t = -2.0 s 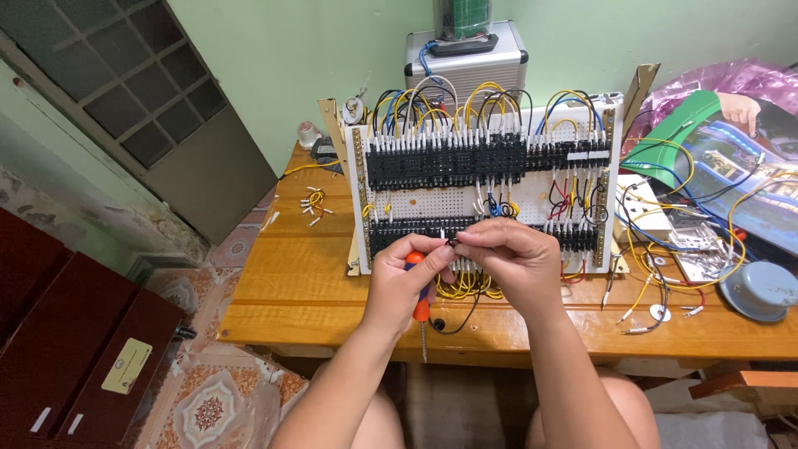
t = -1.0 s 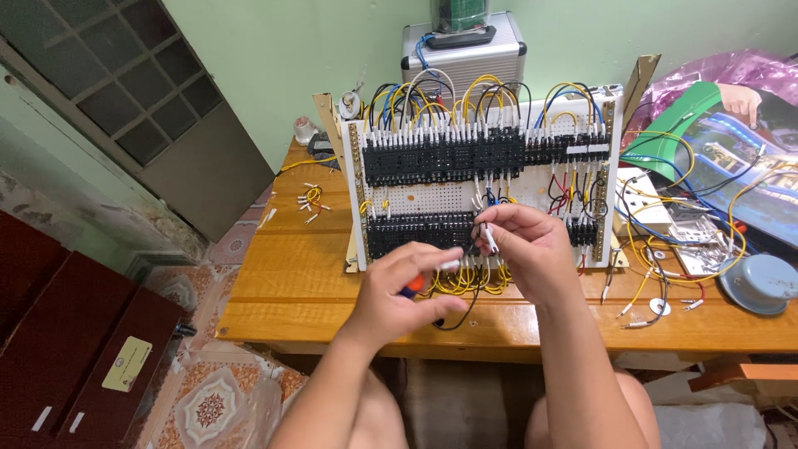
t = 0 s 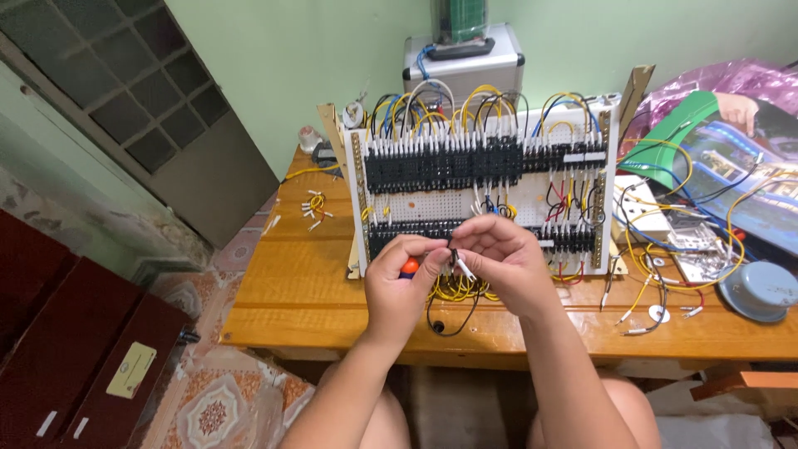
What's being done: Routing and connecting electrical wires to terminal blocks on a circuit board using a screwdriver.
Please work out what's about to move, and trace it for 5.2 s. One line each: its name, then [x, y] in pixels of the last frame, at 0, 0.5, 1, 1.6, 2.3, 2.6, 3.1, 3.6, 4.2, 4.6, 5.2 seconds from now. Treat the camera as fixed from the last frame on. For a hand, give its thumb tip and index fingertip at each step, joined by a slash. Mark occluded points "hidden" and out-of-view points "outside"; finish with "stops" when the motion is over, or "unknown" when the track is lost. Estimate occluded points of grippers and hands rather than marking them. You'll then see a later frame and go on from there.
orange and blue screwdriver: [408, 269] [412, 279] [420, 306] [422, 313] [418, 295] [414, 321] [416, 306] [417, 300] [375, 279] [388, 290] [407, 307]
short black wire with white ends: [453, 252] [450, 248] [452, 253] [452, 257] [452, 262] [456, 271] [455, 267] [467, 266] [443, 254] [454, 267] [429, 260]
left hand: [444, 246]/[443, 242] [443, 254]/[441, 250] [448, 259]/[447, 249] [455, 267]/[454, 253] [452, 274]/[451, 253] [448, 278]/[454, 263] [450, 275]/[451, 262] [451, 277]/[453, 274] [390, 247]/[397, 244] [436, 273]/[446, 268] [431, 269]/[434, 274]
right hand: [454, 256]/[458, 232] [455, 245]/[448, 234] [462, 245]/[453, 244] [465, 262]/[446, 257] [460, 271]/[457, 268] [461, 273]/[461, 274] [464, 271]/[464, 269] [484, 250]/[484, 253] [507, 265]/[511, 302] [467, 275]/[458, 269] [441, 263]/[438, 257]

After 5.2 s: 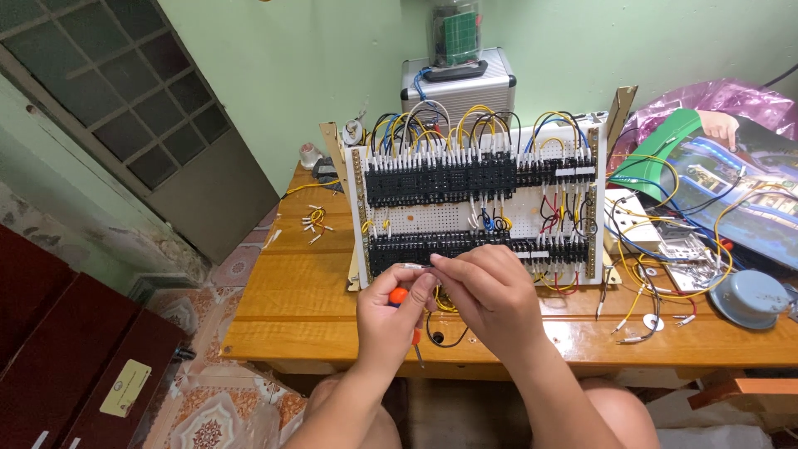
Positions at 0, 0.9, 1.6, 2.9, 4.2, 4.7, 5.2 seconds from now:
orange and blue screwdriver: [405, 314] [390, 318] [380, 317] [394, 317] [381, 301] [405, 308] [358, 288]
short black wire with white ends: [426, 268] [413, 281] [408, 306] [436, 253] [429, 274] [444, 287] [403, 260]
left hand: [429, 277]/[431, 282] [402, 270]/[409, 276] [378, 266]/[383, 264] [399, 267]/[392, 248] [409, 278]/[409, 290] [436, 291]/[432, 298] [381, 264]/[382, 266]
right hand: [438, 271]/[435, 265] [424, 296]/[417, 290] [421, 327]/[418, 333] [463, 292]/[461, 292] [450, 290]/[444, 284] [447, 299]/[438, 287] [455, 278]/[448, 268]

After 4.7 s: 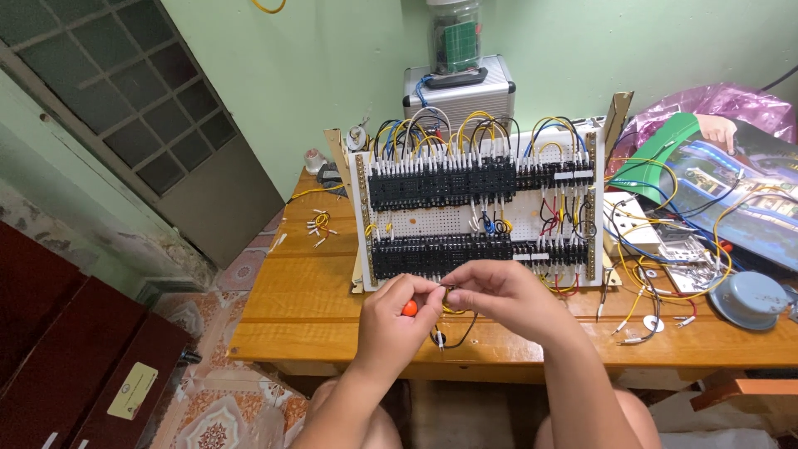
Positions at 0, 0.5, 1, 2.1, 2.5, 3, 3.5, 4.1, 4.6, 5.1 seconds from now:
orange and blue screwdriver: [409, 308] [363, 289] hidden [545, 189] [541, 176] [578, 197] [584, 199] [592, 208] [505, 209] [544, 263]
short black wire with white ends: [446, 288] [406, 261] [313, 276] stops
short red wire with white ends: [547, 223] [547, 223] hidden hidden hidden hidden hidden hidden hidden [565, 215]
left hand: [439, 292]/[435, 298] [385, 266]/[386, 268] [297, 288]/[301, 294] [554, 195]/[562, 170] [569, 188]/[586, 164] [581, 193]/[620, 188] [588, 201]/[618, 196] [584, 202]/[647, 171] [508, 217]/[503, 195] [547, 281]/[549, 267]
right hand: [450, 299]/[441, 288] [457, 279]/[450, 269] [532, 236]/[529, 235] [544, 212]/[554, 206] [548, 211]/[557, 209] [558, 212]/[566, 212] [561, 213]/[575, 209] [560, 219]/[588, 198] [551, 221]/[567, 221] [543, 229]/[559, 195]

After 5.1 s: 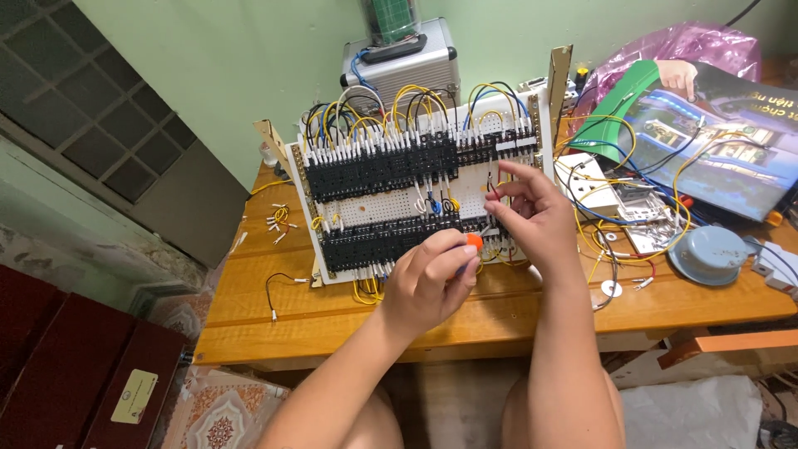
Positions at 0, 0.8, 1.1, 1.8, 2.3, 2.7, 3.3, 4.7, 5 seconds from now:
orange and blue screwdriver: [471, 246] [494, 266] [489, 269] [453, 260] [393, 242] [375, 249] [384, 267] [371, 256] [371, 260]
short red wire with white ends: [495, 191] [492, 194] [490, 192] [479, 179] [438, 229] [408, 232] [417, 229] [412, 230] [408, 239]
left hand: [477, 264]/[473, 250] [507, 291]/[528, 267] [517, 286]/[515, 274] [488, 271]/[489, 236] [425, 240]/[424, 223] [394, 225]/[393, 217] [409, 243]/[412, 236] [398, 239]/[395, 240] [389, 237]/[388, 235]
right hand: [484, 206]/[497, 168] [491, 211]/[483, 189] [490, 210]/[483, 189] [487, 195]/[484, 190] [457, 234]/[448, 232] [421, 260]/[413, 246] [431, 235]/[426, 204] [429, 238]/[428, 224] [429, 268]/[422, 250]

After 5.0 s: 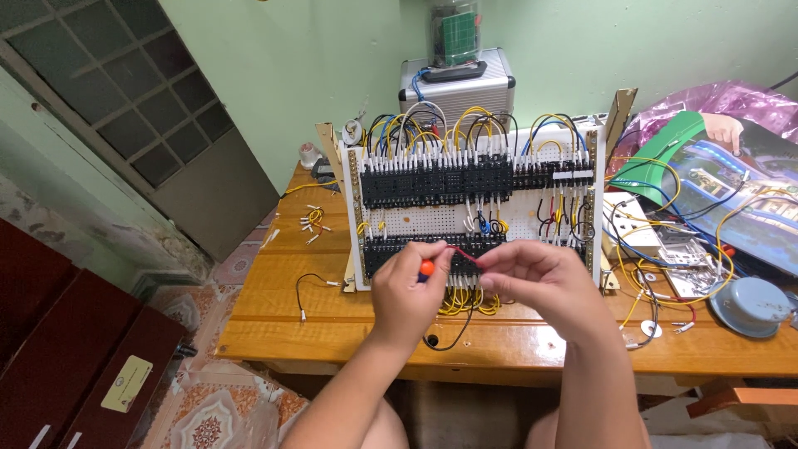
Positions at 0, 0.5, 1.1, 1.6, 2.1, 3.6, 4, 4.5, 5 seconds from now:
orange and blue screwdriver: [425, 271] [417, 273] [442, 285] [451, 295] [461, 322] [317, 266] [538, 215] [560, 204] [611, 193]
short red wire with white ends: [465, 254] [460, 248] [472, 239] [476, 242] [478, 249] hidden [314, 275] stops
left hand: [446, 250]/[446, 248] [437, 248]/[440, 248] [473, 268]/[472, 270] [483, 276]/[480, 278] [481, 274]/[481, 272] [329, 259]/[313, 229] [560, 225]/[548, 201] [582, 208]/[583, 183] [621, 221]/[640, 197]
right hand: [484, 285]/[478, 267] [475, 286]/[472, 267] [485, 249]/[491, 231] [497, 247]/[505, 228] [485, 269]/[485, 249] [587, 211]/[588, 206] [539, 216]/[552, 205] [543, 212]/[550, 217] [550, 212]/[569, 203]

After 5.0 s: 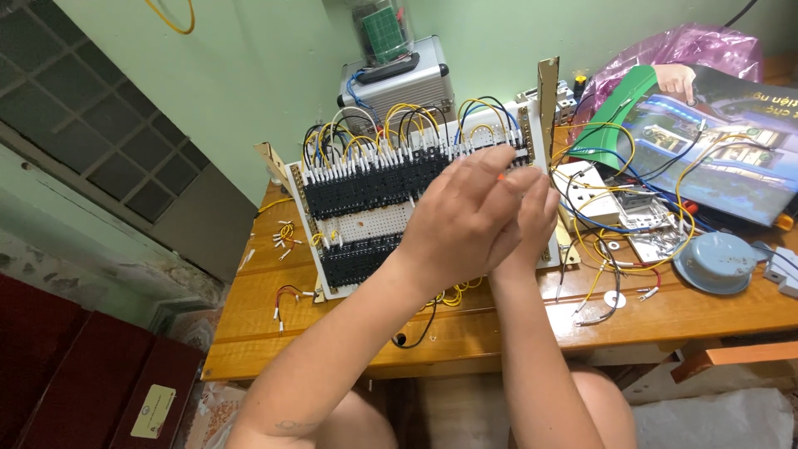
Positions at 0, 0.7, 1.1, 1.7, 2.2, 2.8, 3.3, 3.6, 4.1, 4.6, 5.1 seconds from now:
orange and blue screwdriver: [503, 177] [476, 174] [368, 218] [415, 257] [438, 270] [472, 283] [488, 278] [486, 272] [487, 281] [481, 276] [430, 316]
short black wire with white ends: hidden hidden [475, 207] [494, 221] [498, 199] [513, 201] [510, 201] [508, 201] [505, 201] [500, 203] [501, 210]
left hand: [517, 204]/[528, 178] [501, 181]/[498, 162] [369, 241]/[341, 221] [429, 270]/[410, 260] [455, 292]/[450, 286] [482, 304]/[490, 307] [497, 304]/[521, 279] [500, 292]/[512, 287] [521, 301]/[499, 280] [522, 291]/[496, 277] [450, 304]/[443, 297]
right hand: [501, 194]/[519, 182] [489, 195]/[519, 187] [470, 207]/[477, 211] [491, 232]/[485, 207] [487, 202]/[496, 198] [489, 199]/[501, 200] [490, 205]/[501, 206] [487, 207]/[506, 216] [486, 203]/[499, 211] [483, 200]/[496, 216] [517, 188]/[524, 184]

